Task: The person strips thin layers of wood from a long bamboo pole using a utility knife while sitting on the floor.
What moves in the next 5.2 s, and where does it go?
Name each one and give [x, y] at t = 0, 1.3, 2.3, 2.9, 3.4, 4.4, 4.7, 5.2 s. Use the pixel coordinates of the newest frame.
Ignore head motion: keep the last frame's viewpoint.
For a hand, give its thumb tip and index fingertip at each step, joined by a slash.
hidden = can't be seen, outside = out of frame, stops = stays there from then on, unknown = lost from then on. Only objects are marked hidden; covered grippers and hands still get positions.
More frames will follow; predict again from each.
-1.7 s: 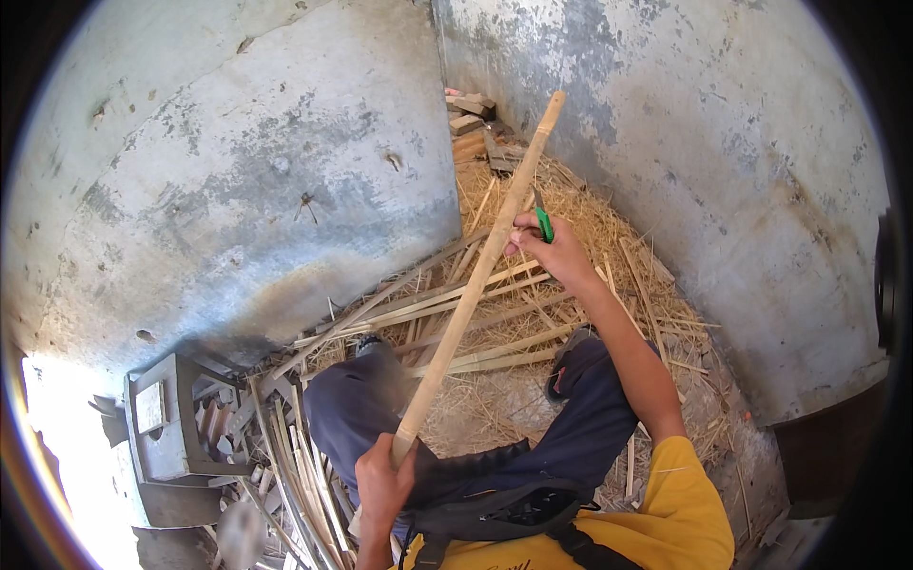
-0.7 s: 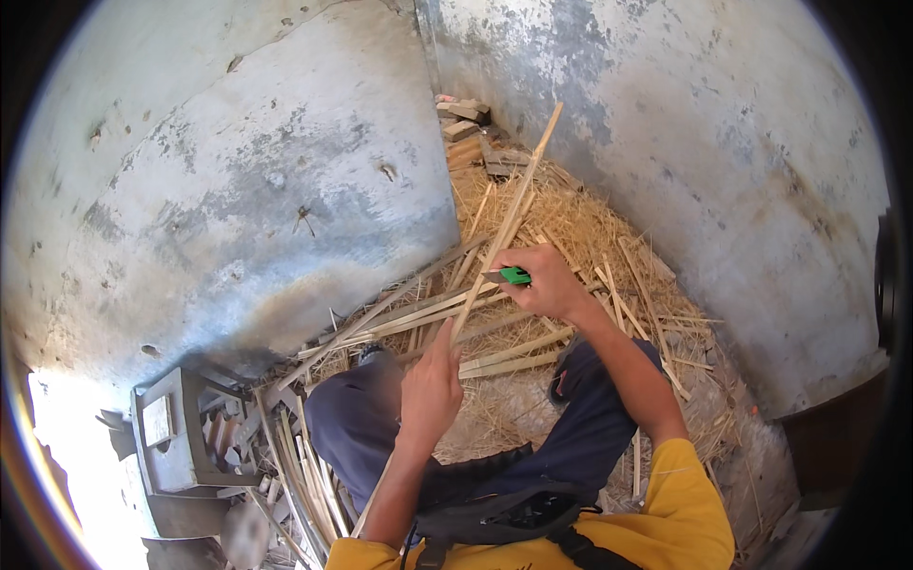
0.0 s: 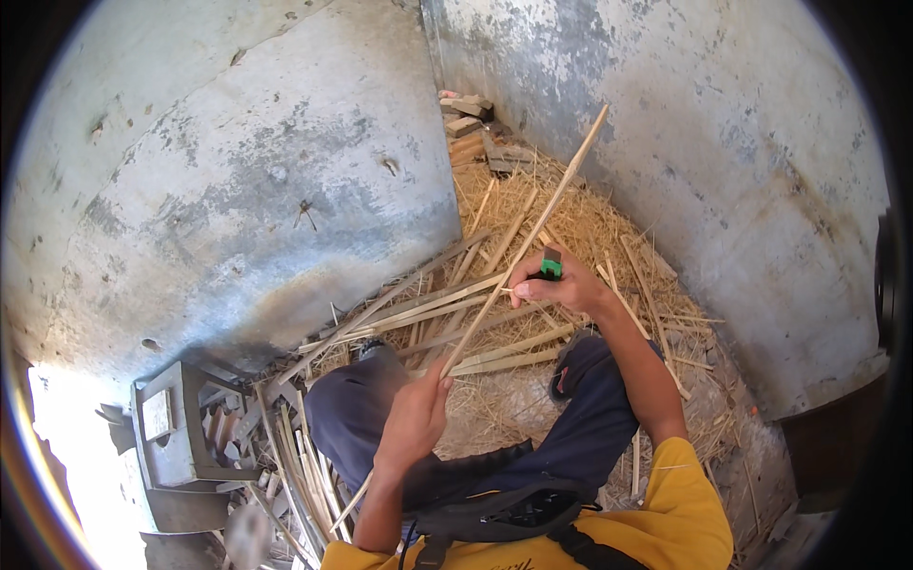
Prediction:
long bamboo strip: [482, 313] [458, 300] [448, 296] [464, 303] [460, 302] [455, 312] [458, 319] [462, 319]
green utility knife: [549, 266] [481, 315] [476, 299] [519, 234] [515, 230] [544, 239] [541, 239] [549, 235]
left hand: [447, 379]/[453, 358] [435, 396]/[449, 388] [422, 403]/[431, 387] [426, 427]/[432, 413] [418, 430]/[429, 416] [426, 421]/[417, 406] [428, 422]/[417, 405] [426, 425]/[425, 408]
right hand: [516, 292]/[512, 299] [475, 329]/[482, 306] [468, 310]/[479, 292] [506, 241]/[519, 235] [504, 234]/[512, 227] [508, 247]/[508, 223] [508, 246]/[507, 230] [525, 236]/[513, 229]

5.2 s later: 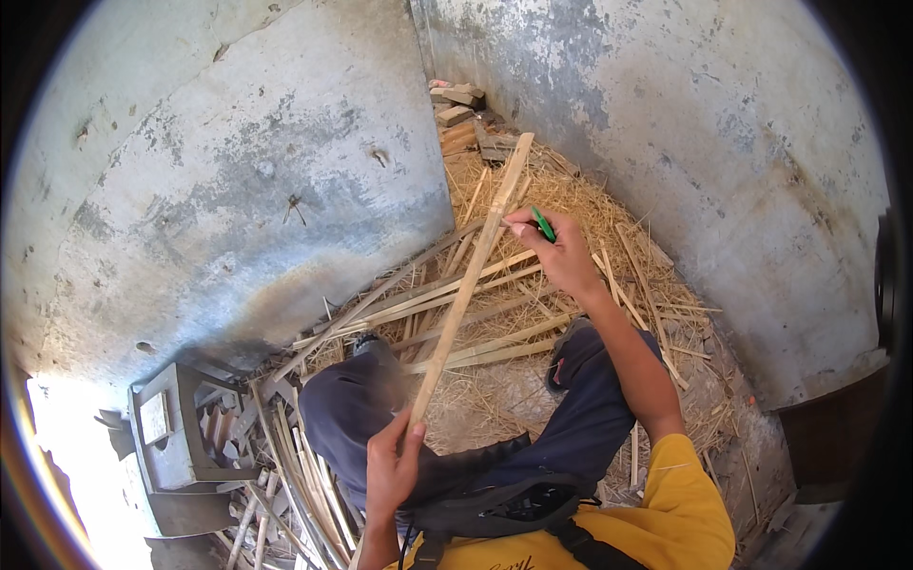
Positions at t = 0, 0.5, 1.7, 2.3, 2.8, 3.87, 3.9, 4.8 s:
long bamboo strip: [455, 313] [463, 312] [463, 309] [470, 328] [466, 333] [451, 323] stops
green utility knife: [544, 225] [563, 216] [586, 216] [551, 237] [530, 260] [501, 286] [502, 289] [489, 293]
left hand: [421, 423]/[419, 405] [419, 430]/[430, 411] [425, 412]/[437, 398] [459, 378]/[429, 329] [461, 278]/[464, 281] [434, 283]/[468, 302] [436, 283]/[468, 302] [442, 283]/[469, 302]
right hand: [518, 227]/[506, 220] [527, 222]/[514, 220] [554, 208]/[539, 195] [502, 250]/[505, 225] [485, 273]/[485, 258] [509, 291]/[505, 282] [507, 294]/[503, 283] [501, 307]/[493, 287]

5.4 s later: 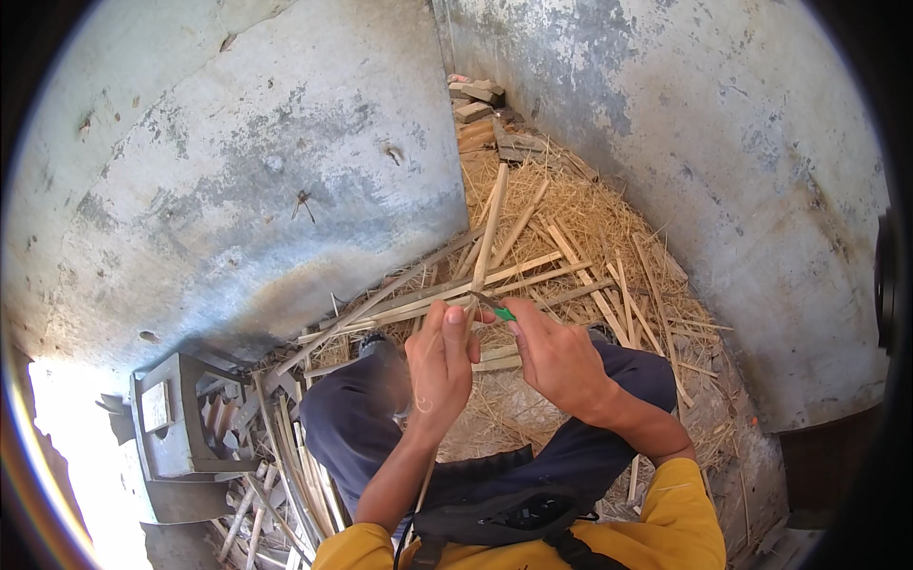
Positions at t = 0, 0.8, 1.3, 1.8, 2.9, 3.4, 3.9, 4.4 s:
left hand: [453, 303]/[480, 319] [463, 307]/[477, 317] [467, 309]/[475, 315] [467, 310]/[474, 315] [460, 302]/[473, 317] [466, 306]/[469, 321] [472, 311]/[467, 326] [480, 311]/[479, 322]

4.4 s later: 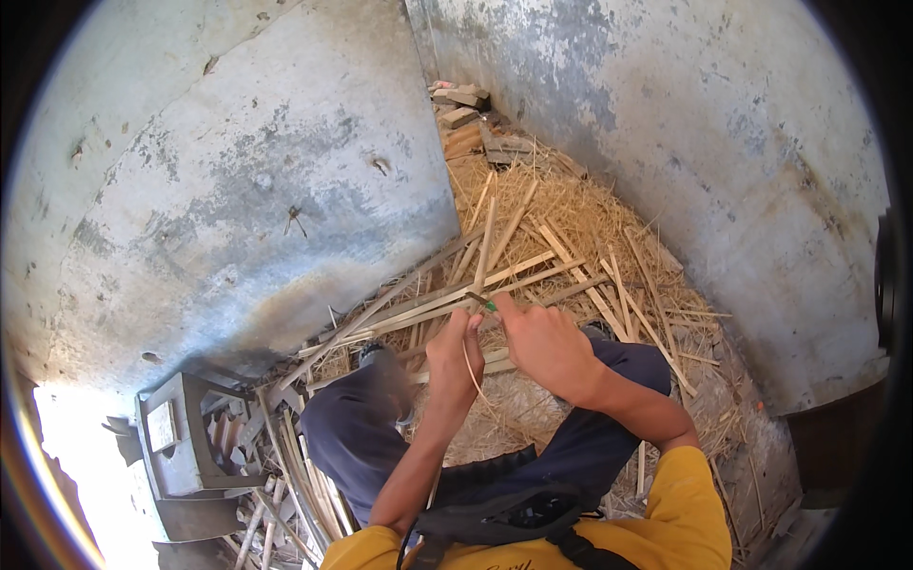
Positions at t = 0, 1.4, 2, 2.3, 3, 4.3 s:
long bamboo strip: [464, 345] [460, 334] [461, 333] [460, 334] [460, 329] [506, 313]
green utility knife: [491, 305] [515, 261] [492, 291] [493, 288] [495, 284] [594, 207]
left hand: [471, 316]/[471, 326] [451, 322]/[477, 344] [460, 341]/[475, 334] [462, 342]/[470, 333] [455, 336]/[478, 328] [473, 420]/[464, 404]
right hand: [505, 322]/[506, 305] [514, 269]/[510, 249] [487, 306]/[494, 285] [488, 300]/[496, 281] [490, 289]/[499, 276] [573, 173]/[560, 176]

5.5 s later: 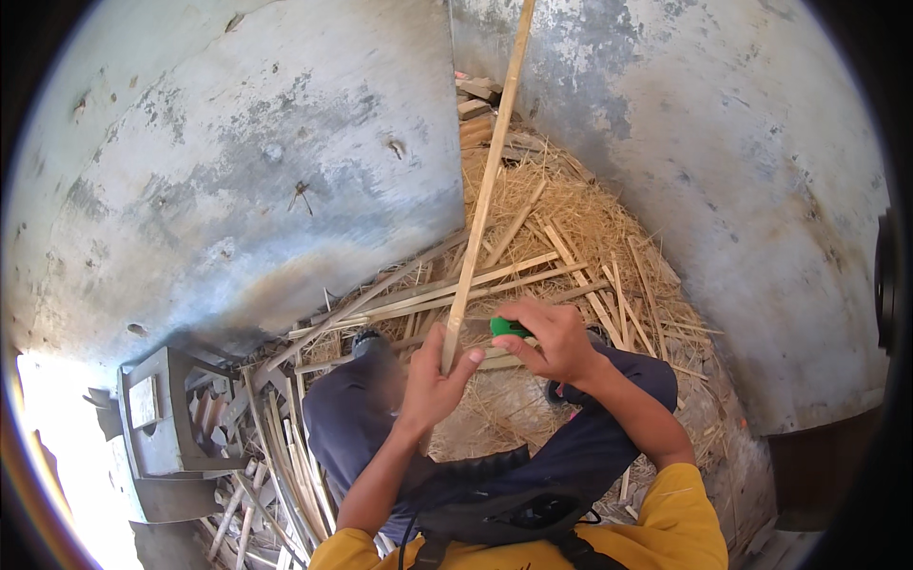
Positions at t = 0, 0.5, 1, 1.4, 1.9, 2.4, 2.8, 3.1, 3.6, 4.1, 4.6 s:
long bamboo strip: [476, 235] [476, 237] [477, 239] [477, 240] [484, 238] [487, 238] [492, 254] [496, 274] [518, 300] [517, 305] [501, 274]
green utility knife: [502, 328] [490, 330] [485, 331] [494, 308] [500, 298] [511, 282] [529, 253] [550, 217] [603, 174] [603, 180] [648, 208]
left hand: [480, 348]/[462, 341] [476, 354]/[459, 352] [470, 353]/[466, 345] [465, 349]/[463, 347] [467, 351]/[461, 353] [469, 364]/[455, 368] [462, 399]/[446, 401] [454, 428]/[439, 422] [442, 472]/[426, 470] [429, 477]/[417, 483] [435, 440]/[412, 436]
right hand: [493, 341]/[501, 317] [481, 347]/[487, 319] [478, 345]/[486, 322] [485, 322]/[493, 299] [494, 312]/[503, 290] [502, 293]/[511, 273] [519, 261]/[526, 245] [542, 220]/[546, 209] [590, 170]/[590, 167] [602, 167]/[591, 176] [658, 176]/[644, 182]

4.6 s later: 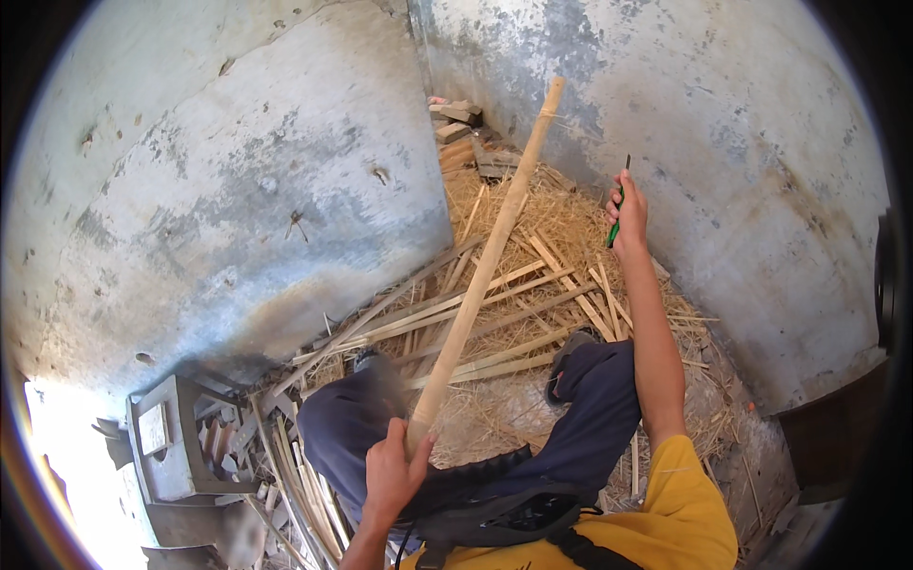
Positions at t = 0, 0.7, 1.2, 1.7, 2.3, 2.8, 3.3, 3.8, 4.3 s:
long bamboo strip: [482, 278] [444, 267] [458, 246] [462, 247] [452, 246] [451, 251] [501, 254] [502, 273] [508, 301]
green utility knife: [619, 204] [584, 199] [466, 361] [468, 362] [462, 347] [466, 330] [529, 234] [565, 197] [592, 162]
left hand: [434, 437]/[412, 435] [416, 416]/[404, 424] [444, 393]/[425, 390] [451, 393]/[429, 391] [444, 389]/[423, 392] [439, 396]/[419, 399] [453, 428]/[433, 428] [446, 453]/[428, 450] [438, 481]/[419, 485]
right hand: [624, 172]/[612, 180] [593, 200]/[574, 203] [458, 380]/[463, 354] [459, 382]/[464, 354] [453, 363]/[462, 338] [456, 346]/[466, 324] [517, 243]/[524, 233] [545, 204]/[549, 198] [584, 160]/[585, 157]

